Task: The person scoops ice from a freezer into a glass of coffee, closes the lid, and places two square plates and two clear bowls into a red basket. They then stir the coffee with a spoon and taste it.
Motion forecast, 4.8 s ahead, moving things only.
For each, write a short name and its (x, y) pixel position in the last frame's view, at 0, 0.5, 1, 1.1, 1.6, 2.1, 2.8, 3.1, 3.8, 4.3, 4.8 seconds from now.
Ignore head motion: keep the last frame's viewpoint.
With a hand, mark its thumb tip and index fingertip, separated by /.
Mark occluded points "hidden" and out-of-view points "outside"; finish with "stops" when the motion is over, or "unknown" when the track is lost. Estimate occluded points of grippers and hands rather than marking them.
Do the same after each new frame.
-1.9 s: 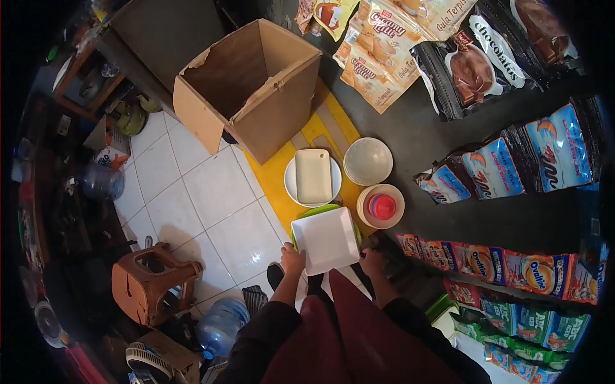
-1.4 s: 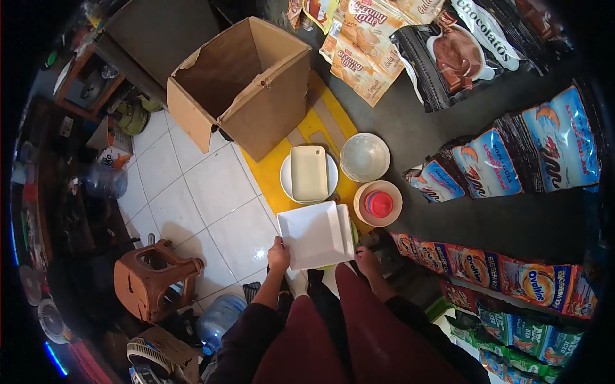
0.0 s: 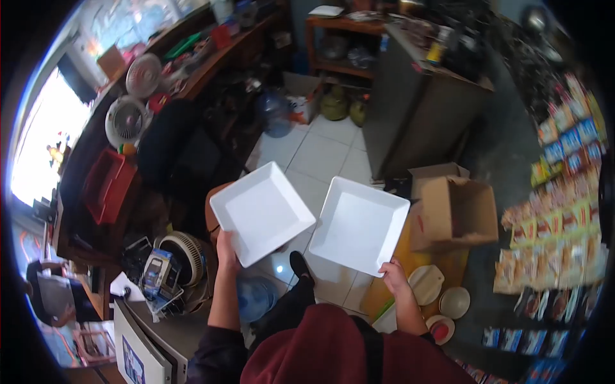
white square plate: (262, 213) (198, 172) (169, 144) (159, 149) (92, 177) (93, 188) (95, 205) (98, 210) (94, 215) (90, 206) (93, 195)
white square plate: (359, 226) (260, 156) (226, 98) (221, 96) (171, 113) (124, 153) (115, 195) (114, 176) (111, 199) (109, 194) (93, 158)
left hand: (229, 227)/(234, 218) (174, 187)/(183, 186) (156, 157)/(162, 159) (150, 161)/(154, 165) (94, 181)/(87, 189) (83, 196)/(88, 200) (83, 214)/(89, 216) (86, 222)/(92, 222) (81, 219)/(88, 225) (82, 210)/(87, 215) (90, 204)/(90, 196)
right hand: (380, 266)/(378, 260) (296, 172)/(293, 171) (260, 99)/(257, 102) (254, 91)/(251, 94) (198, 95)/(189, 98) (135, 144)/(133, 147) (122, 189)/(122, 192) (117, 173)/(117, 174) (118, 191)/(116, 194) (112, 188)/(110, 190) (113, 141)/(108, 144)

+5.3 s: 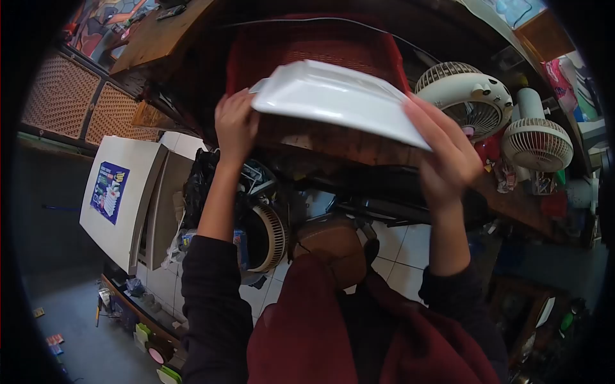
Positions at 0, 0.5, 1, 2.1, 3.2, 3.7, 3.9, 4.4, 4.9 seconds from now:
white square plate: (258, 88) (256, 101) (254, 97) hidden hidden hidden hidden hidden hidden
white square plate: (336, 101) (269, 85) (265, 82) (273, 75) stops
left hand: (254, 108)/(256, 99) (248, 88)/(232, 95) (230, 83)/(236, 80) (287, 325)/(268, 309) outside outside outside outside outside
right hand: (426, 132)/(412, 105) (287, 104)/(285, 81) (297, 115)/(303, 80) (347, 183)/(347, 145) outside outside outside outside outside

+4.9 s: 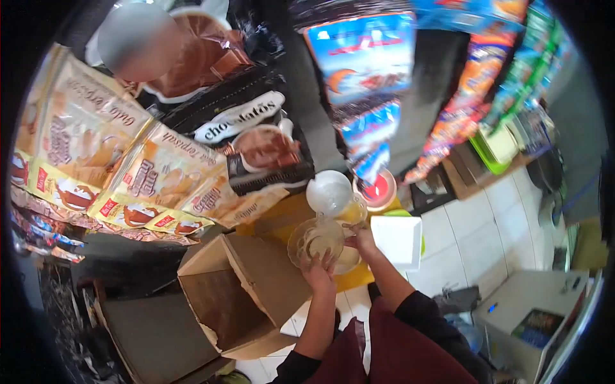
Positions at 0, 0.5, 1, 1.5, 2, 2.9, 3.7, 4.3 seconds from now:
clear swirl-patterned bowl: (322, 247) (292, 355) outside outside outside hidden hidden hidden
clear scalloped bowl: (348, 211) (377, 339) outside outside outside hidden hidden hidden
left hand: (317, 257)/(304, 254) (279, 368)/(275, 345) outside outside unknown
right hand: (350, 228)/(350, 222) (384, 354)/(390, 337) outside outside outside unknown

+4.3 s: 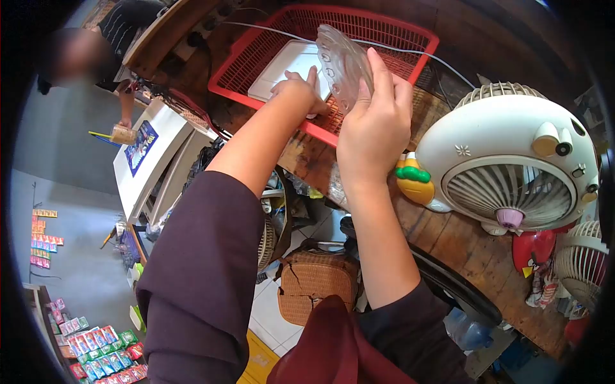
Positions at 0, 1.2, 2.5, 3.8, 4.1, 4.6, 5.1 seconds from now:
white square plate: (286, 69) (252, 80) stops
glass mug of iced coffee: (123, 134) (123, 134) (123, 163) (126, 199) (136, 239) outside outside
yellow straw: (100, 134) (100, 134) (97, 165) (89, 208) (98, 257) outside outside
left hand: (321, 113)/(309, 67) (242, 74)/(252, 60) (139, 160)/(123, 181) (139, 193)/(131, 197) (156, 241)/(140, 237) outside outside
right hand: (369, 85)/(375, 56) (235, 109)/(240, 102) (195, 201)/(175, 183) (274, 309)/(264, 304) (320, 365)/(313, 366) outside unknown

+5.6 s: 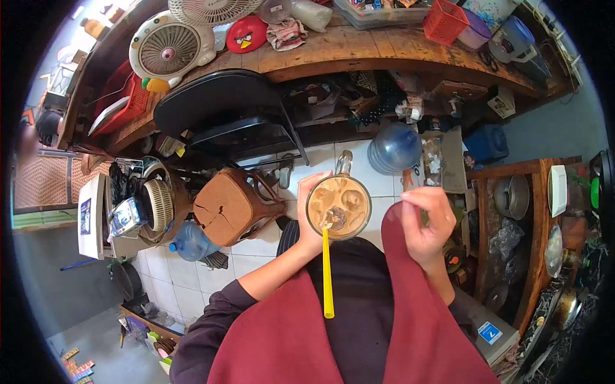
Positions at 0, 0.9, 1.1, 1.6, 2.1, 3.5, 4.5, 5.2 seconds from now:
glass mug of iced coffee: (338, 206) (352, 205) (355, 203) (368, 201) hidden (374, 217) (367, 236) (371, 235)
yellow straw: (327, 272) (367, 274) (377, 270) (405, 275) hidden (399, 299) (371, 323) (376, 323)
left hand: (351, 210)/(328, 177) (359, 203)/(334, 175) (359, 198)/(334, 172) (372, 199)/(345, 170) unknown
right hand: (406, 201)/(408, 195) (360, 255)/(362, 252) (371, 251)/(368, 246) (398, 208)/(401, 193) (391, 204)/(396, 192) (406, 255)/(429, 261) (393, 241)/(404, 228) (418, 231)/(424, 226)

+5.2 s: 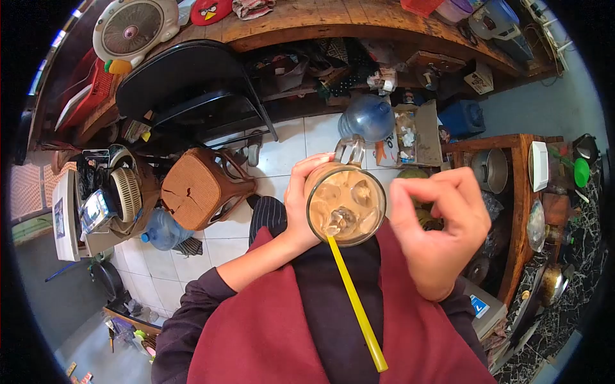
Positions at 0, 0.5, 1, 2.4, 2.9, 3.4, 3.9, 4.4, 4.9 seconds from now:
glass mug of iced coffee: (345, 204) (338, 203) (335, 200) (339, 19) (412, 30) (464, 64) (482, 78) (483, 82) (483, 85)
yellow straw: (357, 303) (340, 305) (334, 291) (345, 42) (430, 63) (475, 96) (496, 114) (496, 118) (495, 119)
long metal spoon: hidden hidden hidden hidden hidden (519, 44) (534, 62) (529, 67) (531, 70)
left hand: (350, 196)/(321, 161) (346, 198)/(318, 164) (348, 205)/(319, 163) (343, 18)/(328, 4) (422, 39)/(401, 14) (472, 77)/(458, 48) (486, 88)/(472, 62) (488, 91)/(473, 65) (487, 93)/(474, 66)
right hand: (402, 192)/(409, 185) (433, 167)/(427, 176) (417, 174)/(428, 165) outside outside (553, 71)/(552, 64) (540, 81)/(545, 76) (540, 87)/(548, 82) (551, 93)/(551, 86)

